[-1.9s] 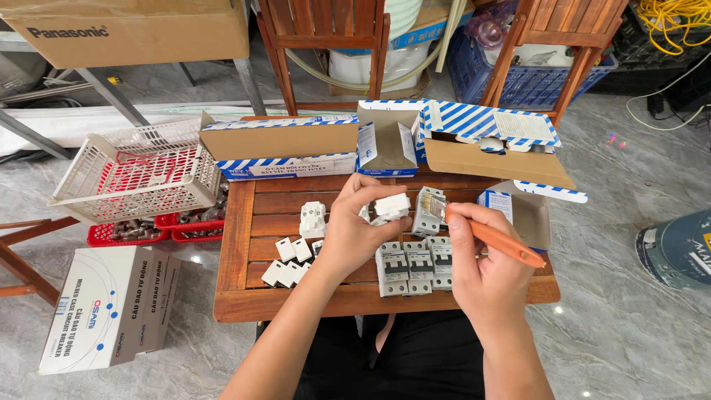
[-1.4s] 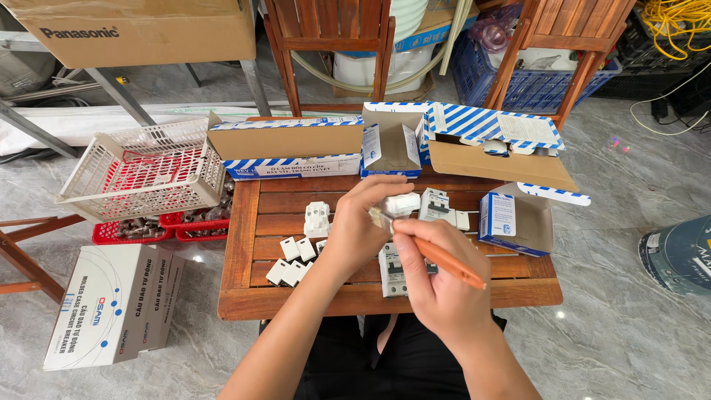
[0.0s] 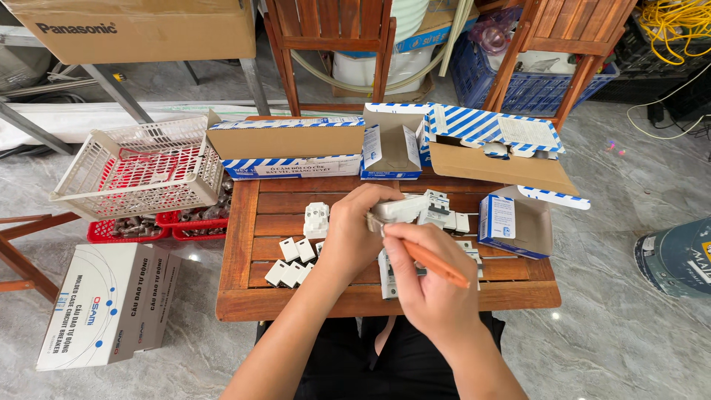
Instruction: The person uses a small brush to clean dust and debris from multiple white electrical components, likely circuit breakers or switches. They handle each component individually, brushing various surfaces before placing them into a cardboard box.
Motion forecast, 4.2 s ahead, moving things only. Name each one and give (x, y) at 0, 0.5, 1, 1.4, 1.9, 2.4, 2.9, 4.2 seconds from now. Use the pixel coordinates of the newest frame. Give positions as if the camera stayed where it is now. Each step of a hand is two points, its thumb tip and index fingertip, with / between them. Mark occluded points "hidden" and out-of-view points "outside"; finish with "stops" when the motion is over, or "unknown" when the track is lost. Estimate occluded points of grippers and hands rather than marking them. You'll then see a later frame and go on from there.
small brush with orange handle: (420, 252) (431, 256) (488, 238) (446, 253) (450, 244) (496, 229) (441, 220) (298, 110)
white socket module: (399, 211) (404, 212) (398, 213) (403, 211) (402, 208) (392, 198) (384, 201) (274, 129)
left hand: (389, 220)/(401, 200) (396, 226)/(405, 199) (418, 230)/(408, 204) (402, 220)/(408, 194) (396, 220)/(406, 187) (416, 220)/(399, 191) (375, 174)/(382, 187) (243, 167)/(250, 163)
right hand: (392, 239)/(388, 231) (403, 247)/(399, 236) (458, 224)/(450, 214) (415, 239)/(411, 228) (420, 226)/(414, 220) (469, 211)/(458, 212) (399, 230)/(404, 188) (286, 128)/(297, 128)

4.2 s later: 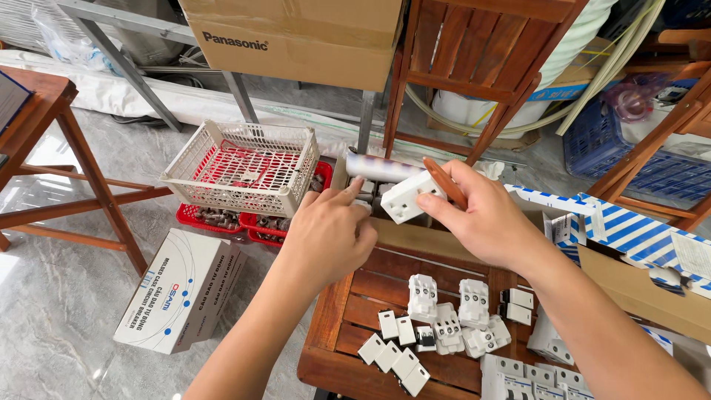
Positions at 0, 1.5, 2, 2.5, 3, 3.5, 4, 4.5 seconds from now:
small brush with orange handle: (444, 183) (398, 204) (592, 322) outside outside outside outside outside
white socket module: (422, 298) (422, 298) (421, 294) (470, 307) (516, 351) (523, 340) (517, 336) (513, 333)
left hand: (365, 226)/(366, 217) (367, 221)/(371, 201) (446, 318)/(406, 290) (476, 333)/(467, 297) (514, 381)/(519, 338) (517, 369)/(527, 328) (515, 368)/(516, 320) (515, 363)/(511, 316)
right hand: (427, 201)/(435, 200) (394, 214)/(409, 214) (567, 306)/(526, 305) (587, 396)/(562, 360) outside/(552, 390) outside/(556, 385) outside/(575, 387) outside/(600, 383)

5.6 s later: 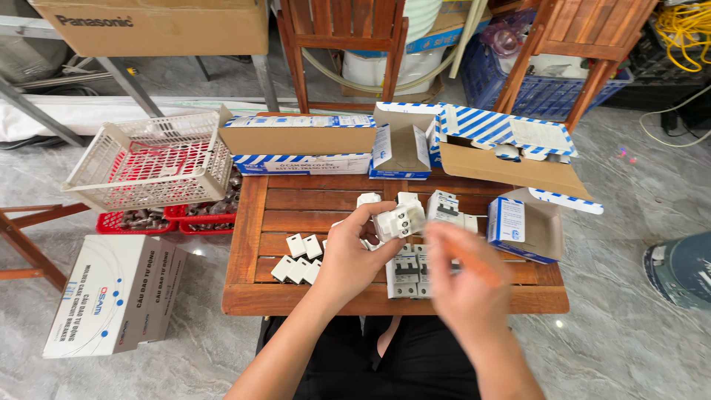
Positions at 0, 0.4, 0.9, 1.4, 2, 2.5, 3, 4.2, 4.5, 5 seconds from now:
small brush with orange handle: (460, 251) (479, 241) (498, 240) (485, 263) (438, 281) (444, 284) (460, 273) (412, 280) (460, 259) (449, 275)
right hand: (434, 241)/(429, 227) (457, 231)/(453, 221) (476, 227)/(468, 220) (458, 254)/(448, 244) (406, 267)/(402, 257) (415, 269)/(407, 258) (430, 261)/(420, 251) (384, 269)/(381, 256) (437, 246)/(431, 236) (418, 255)/(411, 244)

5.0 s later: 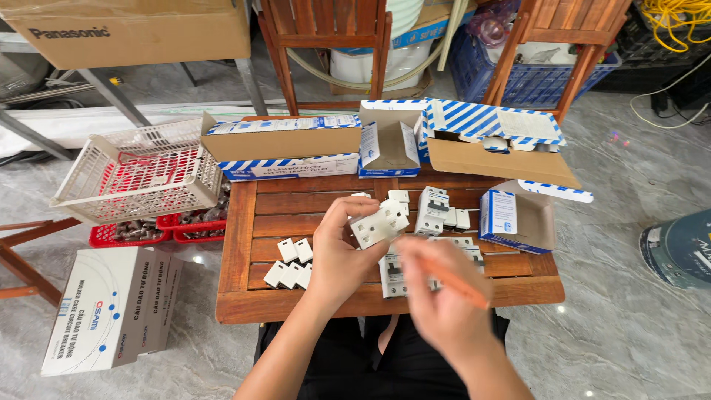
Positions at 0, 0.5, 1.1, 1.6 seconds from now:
small brush with orange handle: (439, 272) (457, 255) (438, 273) (417, 289)
right hand: (407, 254)/(400, 243) (432, 249)/(423, 235) (408, 258)/(400, 244) (386, 278)/(380, 268)

